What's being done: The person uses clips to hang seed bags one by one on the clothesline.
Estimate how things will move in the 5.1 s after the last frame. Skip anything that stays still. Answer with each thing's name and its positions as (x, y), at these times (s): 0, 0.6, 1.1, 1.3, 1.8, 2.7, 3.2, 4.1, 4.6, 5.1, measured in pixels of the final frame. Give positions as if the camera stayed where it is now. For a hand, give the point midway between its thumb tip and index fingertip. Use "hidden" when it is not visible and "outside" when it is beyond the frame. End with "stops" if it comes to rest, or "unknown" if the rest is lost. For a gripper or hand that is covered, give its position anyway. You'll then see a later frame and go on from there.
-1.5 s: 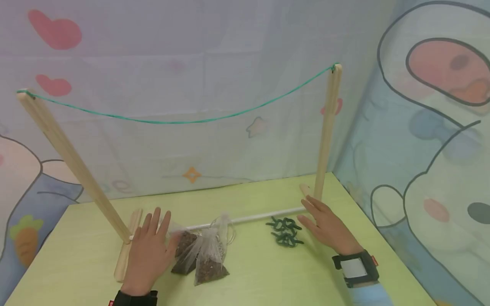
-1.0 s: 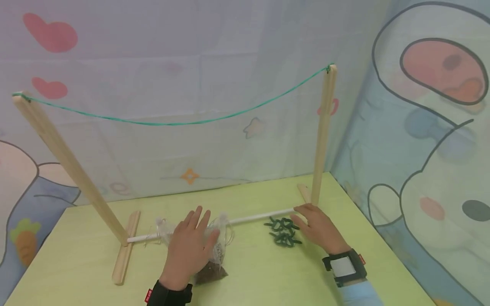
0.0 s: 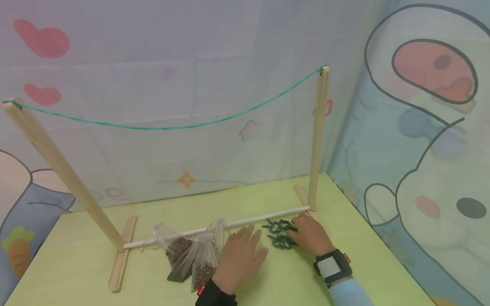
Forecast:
mesh bag of black seeds: (184, 264) (184, 264) (184, 264) (184, 264) (184, 264) (184, 264) (184, 265) (184, 267) (183, 263) (197, 246)
dark green clip: (286, 226) (286, 225) (265, 228) (257, 237) (254, 237) (254, 233) (256, 231) (258, 228) (262, 226) (270, 213)
left hand: (268, 232) (269, 236) (259, 226) (260, 229) (259, 230) (256, 226) (215, 221) (202, 236) (195, 237) (211, 221)
right hand: (294, 226) (296, 226) (274, 223) (267, 229) (263, 226) (264, 224) (268, 221) (270, 220) (274, 216) (283, 207)

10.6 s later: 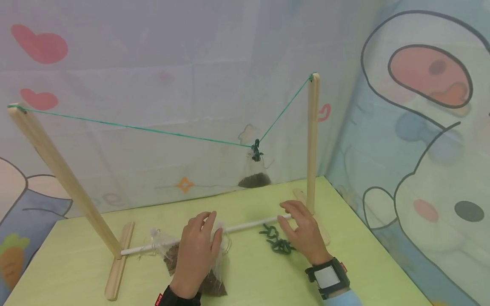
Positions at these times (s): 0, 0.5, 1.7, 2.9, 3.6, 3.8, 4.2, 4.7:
dark green clip: (276, 245) (276, 245) (276, 235) (245, 226) (237, 227) (236, 228) (240, 229) (242, 230)
left hand: (227, 217) (253, 228) (257, 227) (249, 221) (245, 221) (246, 222) (236, 217) (226, 233)
right hand: (283, 207) (279, 221) (276, 231) (249, 220) stops

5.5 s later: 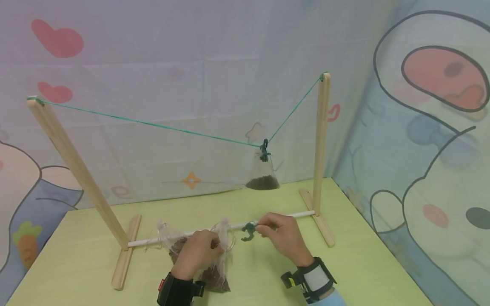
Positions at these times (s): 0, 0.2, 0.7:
mesh bag of brown seeds: (217, 274) (216, 275) (222, 248)
dark green clip: (249, 231) (249, 230) (255, 210)
left hand: (226, 242) (227, 246) (233, 226)
right hand: (261, 222) (262, 221) (269, 204)

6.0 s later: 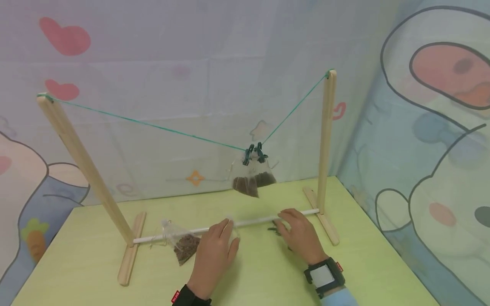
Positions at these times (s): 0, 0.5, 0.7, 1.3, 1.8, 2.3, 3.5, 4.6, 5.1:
mesh bag of pale seeds: (219, 243) (219, 243) (219, 243) (219, 243) (219, 243) (219, 243) hidden (227, 235) (226, 248)
dark green clip: hidden (294, 245) (294, 245) (293, 242) (269, 237) (255, 238) (248, 235) stops
left hand: (243, 224) (269, 236) (273, 239) (272, 239) (264, 233) (255, 229) (249, 225) (237, 229) (236, 229)
right hand: (282, 213) (294, 224) (295, 230) (297, 240) (272, 230) (256, 231) (262, 226) stops

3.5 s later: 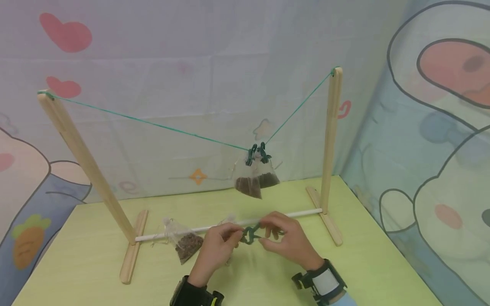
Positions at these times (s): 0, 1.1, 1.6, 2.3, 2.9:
mesh bag of pale seeds: hidden (229, 237) (228, 250) (227, 241) (222, 210)
dark green clip: (250, 235) (253, 238) (254, 234) (253, 209) (247, 177)
left hand: (251, 224) (239, 228) (238, 229) (238, 215) (230, 185)
right hand: (264, 226) (265, 228) (266, 225) (269, 205) (261, 177)

